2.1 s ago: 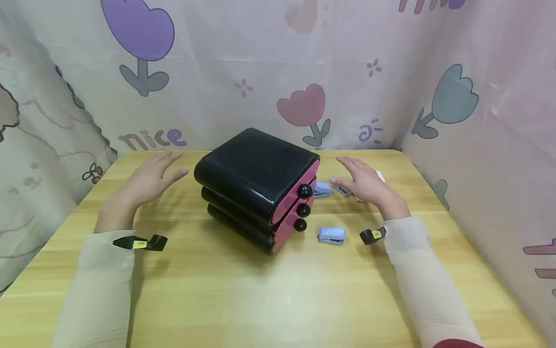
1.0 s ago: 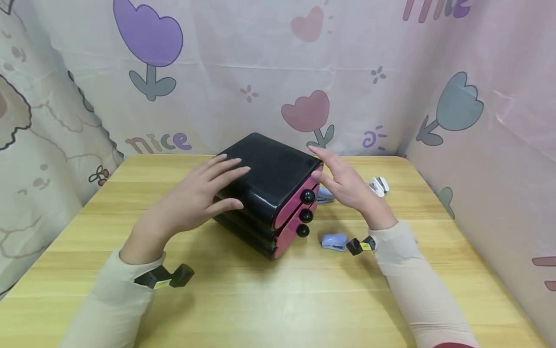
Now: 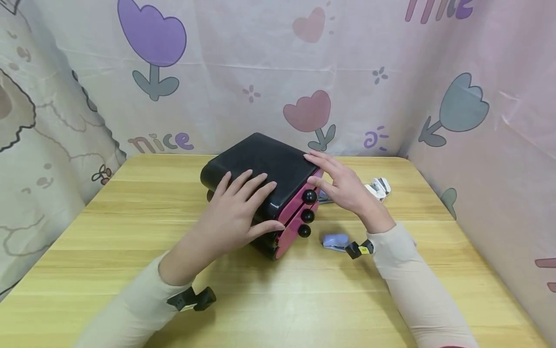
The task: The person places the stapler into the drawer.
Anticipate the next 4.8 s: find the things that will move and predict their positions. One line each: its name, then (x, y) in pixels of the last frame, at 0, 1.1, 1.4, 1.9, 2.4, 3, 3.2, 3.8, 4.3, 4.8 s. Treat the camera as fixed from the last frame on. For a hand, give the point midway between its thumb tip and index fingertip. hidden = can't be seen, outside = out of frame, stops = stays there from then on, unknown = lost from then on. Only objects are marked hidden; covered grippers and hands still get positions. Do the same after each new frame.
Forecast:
black and pink drawer cabinet: (264, 189) (272, 182) (277, 176) (279, 176) (276, 179) (272, 181) stops
pink drawer with black knob: (301, 195) (291, 196) (287, 191) (282, 192) (281, 193) (276, 195) stops
left hand: (273, 205) (254, 191) (247, 181) (241, 177) (253, 163) (264, 158) stops

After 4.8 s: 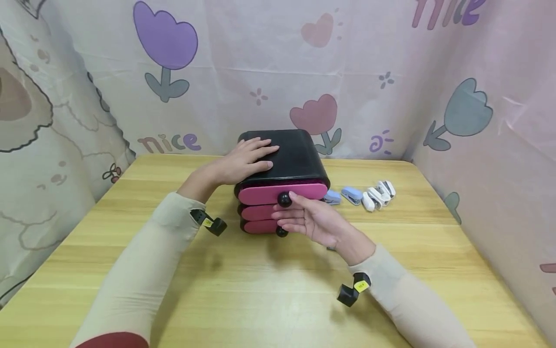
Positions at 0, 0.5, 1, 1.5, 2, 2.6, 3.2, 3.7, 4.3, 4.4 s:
pink drawer with black knob: (283, 193) (283, 198) (284, 200) (283, 204) (283, 210) stops
right hand: (277, 200) (279, 210) (279, 220) (275, 234) (280, 258) (310, 253) (339, 229) (332, 234) (330, 250) (330, 248)

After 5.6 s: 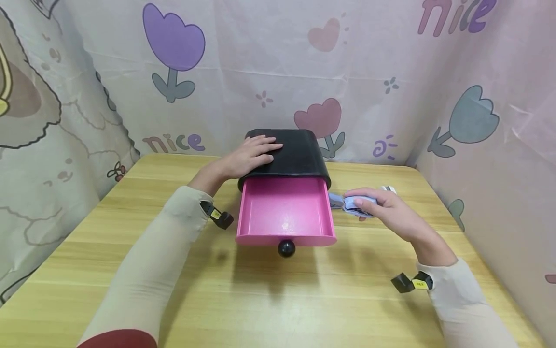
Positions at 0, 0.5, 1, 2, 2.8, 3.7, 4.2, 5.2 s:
small blue stapler: (359, 205) (336, 199) (309, 194) (305, 187) stops
right hand: (347, 201) (320, 203) (294, 199) (300, 193) (316, 186) (336, 184) (331, 193) (331, 205)

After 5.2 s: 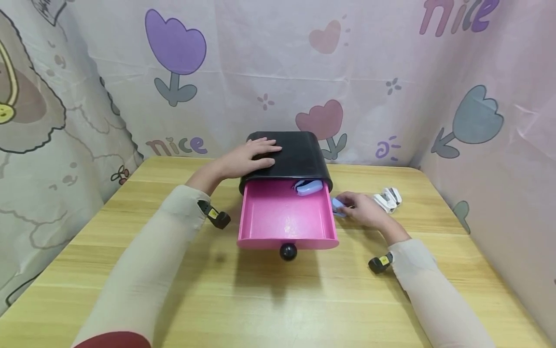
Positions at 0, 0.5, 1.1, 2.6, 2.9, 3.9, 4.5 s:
small blue stapler: (339, 206) (341, 206) (350, 190) (291, 197) (281, 196) (283, 189) (283, 189)
right hand: (333, 207) (336, 205) (346, 188) (283, 202) (276, 203) (302, 185) (353, 173)

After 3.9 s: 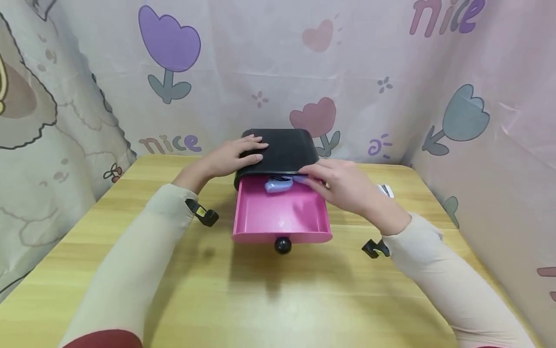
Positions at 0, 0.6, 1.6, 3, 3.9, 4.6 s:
small blue stapler: (350, 195) (350, 195) (349, 197) (348, 172) (314, 176) (269, 191)
right hand: (297, 180) (346, 169) (345, 190) (343, 171) (306, 179) (261, 196)

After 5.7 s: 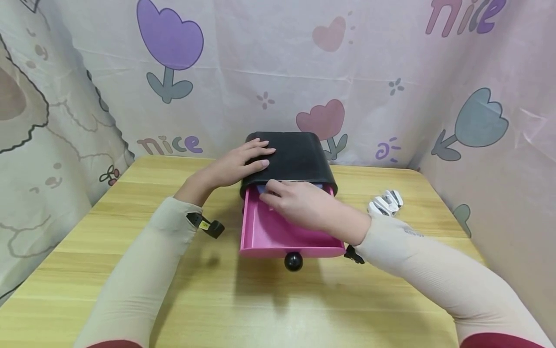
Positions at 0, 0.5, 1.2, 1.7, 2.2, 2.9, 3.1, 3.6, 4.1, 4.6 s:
right hand: (261, 201) (275, 203) (327, 195) (358, 197) (371, 201) (372, 209) (373, 210) (371, 209) (368, 212) (365, 204)

